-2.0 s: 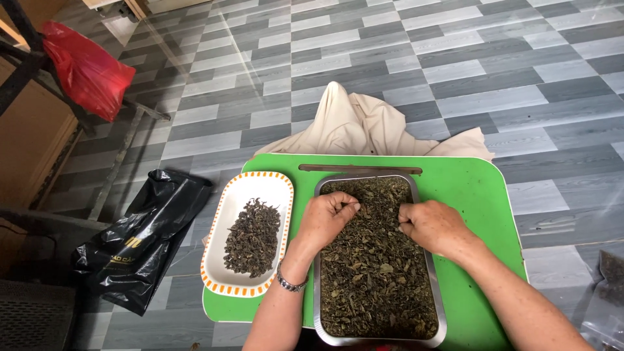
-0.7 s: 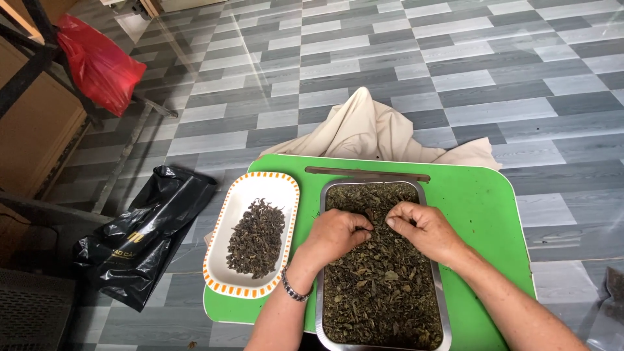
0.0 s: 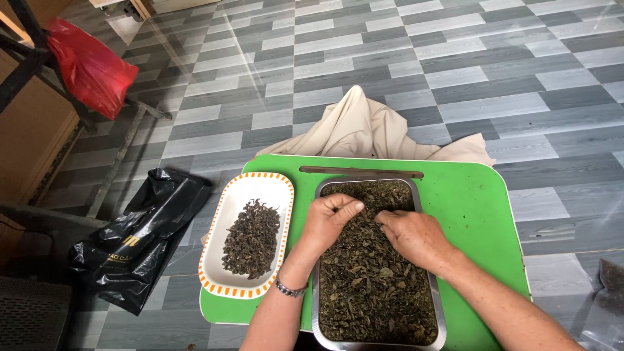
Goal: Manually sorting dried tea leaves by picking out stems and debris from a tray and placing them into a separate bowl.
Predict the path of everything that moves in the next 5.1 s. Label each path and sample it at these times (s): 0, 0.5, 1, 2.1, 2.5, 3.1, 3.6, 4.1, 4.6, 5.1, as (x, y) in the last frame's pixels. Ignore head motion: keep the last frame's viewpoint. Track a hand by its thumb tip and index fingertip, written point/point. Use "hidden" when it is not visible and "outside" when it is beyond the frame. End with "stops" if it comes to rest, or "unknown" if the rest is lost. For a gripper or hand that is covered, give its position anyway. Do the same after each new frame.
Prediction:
left hand: (360, 206)/(359, 211) (341, 192)/(351, 197) (347, 195)/(356, 204) (354, 204)/(362, 211) (354, 205)/(361, 211) (356, 214)/(359, 218) (355, 214)/(359, 218) (355, 215)/(358, 217) (368, 228)/(372, 215) (379, 236)/(383, 226)
right hand: (387, 227)/(378, 222) (394, 205)/(384, 209) (395, 204)/(388, 210) (390, 212)/(374, 212) (398, 206)/(378, 204) (394, 232)/(390, 236) (392, 236)/(383, 233) (390, 230)/(380, 227) (386, 224)/(380, 225) (385, 231)/(381, 236)

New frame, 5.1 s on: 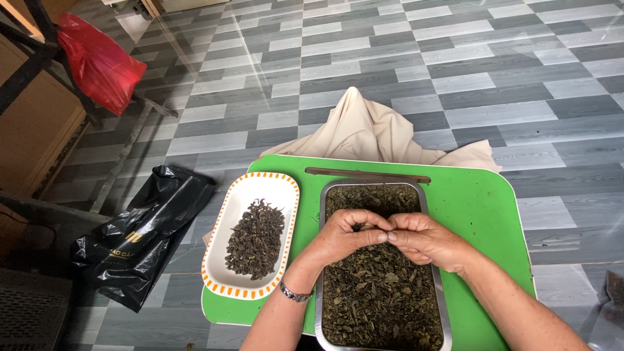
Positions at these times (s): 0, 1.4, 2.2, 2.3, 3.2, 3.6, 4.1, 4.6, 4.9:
left hand: (385, 238)/(390, 228) (343, 193)/(346, 186) (344, 192)/(346, 186) (344, 192)/(347, 185) (347, 193)/(351, 186) (368, 233)/(370, 231) (365, 243)/(363, 234) (364, 230)/(370, 224) (363, 217)/(369, 216)
right hand: (391, 234)/(386, 239) (356, 241)/(356, 246) (368, 241)/(357, 235) (367, 241)/(356, 234) (381, 222)/(378, 221) (417, 204)/(407, 212) (424, 195)/(412, 219) (411, 216)/(405, 220) (407, 227)/(399, 232)

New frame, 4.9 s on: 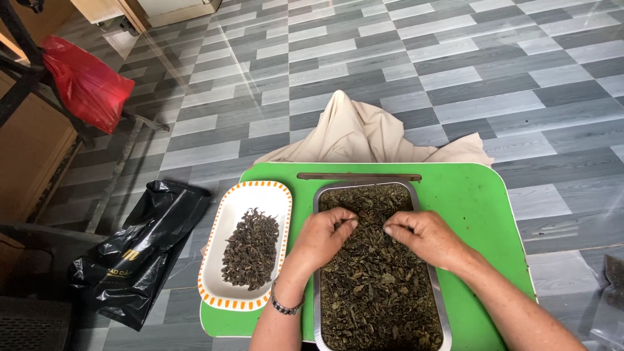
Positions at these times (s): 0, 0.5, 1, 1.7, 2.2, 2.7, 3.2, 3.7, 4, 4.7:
left hand: (349, 224)/(355, 222) (348, 248)/(351, 240) (351, 235)/(352, 229) (347, 214)/(360, 217) (341, 206)/(352, 212) (364, 235)/(367, 236) (354, 240)/(358, 236) (363, 255)/(359, 249) (362, 253)/(362, 248) (358, 237)/(356, 235)
right hand: (394, 230)/(386, 236) (400, 218)/(388, 220) (386, 244)/(378, 248) (380, 245)/(373, 247) (382, 230)/(374, 231) (391, 227)/(393, 235) (378, 248)/(387, 258) (393, 238)/(386, 240) (390, 238)/(386, 245) (382, 255)/(368, 253)

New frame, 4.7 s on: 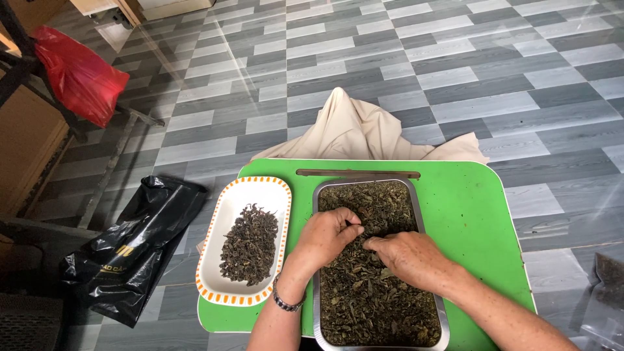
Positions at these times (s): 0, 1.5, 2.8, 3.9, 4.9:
left hand: (358, 233)/(356, 231) (351, 206)/(361, 212) (357, 220)/(362, 230) (377, 250)/(383, 246) (351, 208)/(354, 205)
right hand: (381, 251)/(367, 249) (387, 225)/(382, 236) (400, 229)/(389, 233) (402, 224)/(400, 234) (400, 220)/(395, 216)

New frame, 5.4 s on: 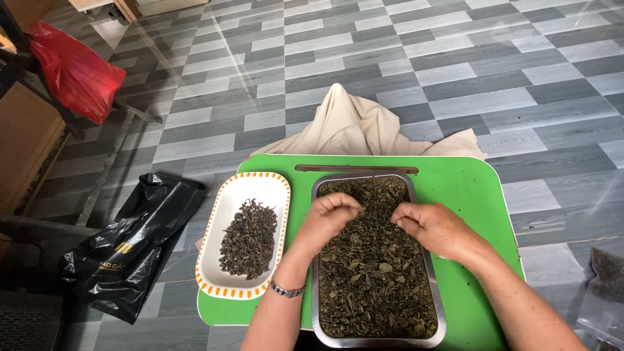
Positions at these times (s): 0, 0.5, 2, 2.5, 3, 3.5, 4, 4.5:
left hand: (351, 210)/(358, 210) (351, 212)/(359, 209) (349, 219)/(356, 219) (374, 224)/(382, 224) (373, 233)/(376, 228) (375, 233)/(378, 232) (366, 214)/(368, 216) (351, 200)/(361, 206)
right hand: (406, 221)/(394, 225) (378, 241)/(367, 240) (399, 230)/(391, 232) (397, 224)/(390, 226) (402, 216)/(400, 224) (404, 216)/(403, 223) (403, 217)/(396, 222) (391, 218)/(384, 221)

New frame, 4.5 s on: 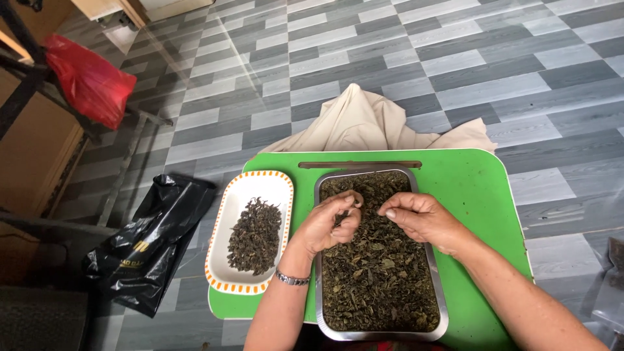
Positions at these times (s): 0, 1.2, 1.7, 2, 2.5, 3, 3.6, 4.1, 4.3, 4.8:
small bunch of dark tea stems: (340, 217) (343, 214) (345, 215) (341, 211) (288, 219) (237, 227) hidden hidden hidden hidden
small bunch of dark tea stems: hidden (411, 217) (409, 218) (407, 221) (340, 203) (261, 202) hidden hidden hidden hidden
left hand: (350, 195)/(360, 200) (349, 193)/(356, 202) (351, 189)/(364, 195) (339, 184)/(355, 193) (248, 196)/(260, 189) (209, 223)/(223, 204) (223, 239)/(216, 217) (211, 268)/(208, 248) (216, 273)/(211, 253) (323, 219)/(326, 214)
right hand: (390, 212)/(384, 214) (399, 199)/(387, 195) (399, 199)/(388, 197) (398, 193)/(386, 197) (332, 182)/(322, 177) (258, 163)/(251, 175) (263, 165)/(254, 178) (382, 183)/(377, 179) (378, 188)/(373, 186) (372, 202)/(366, 193)

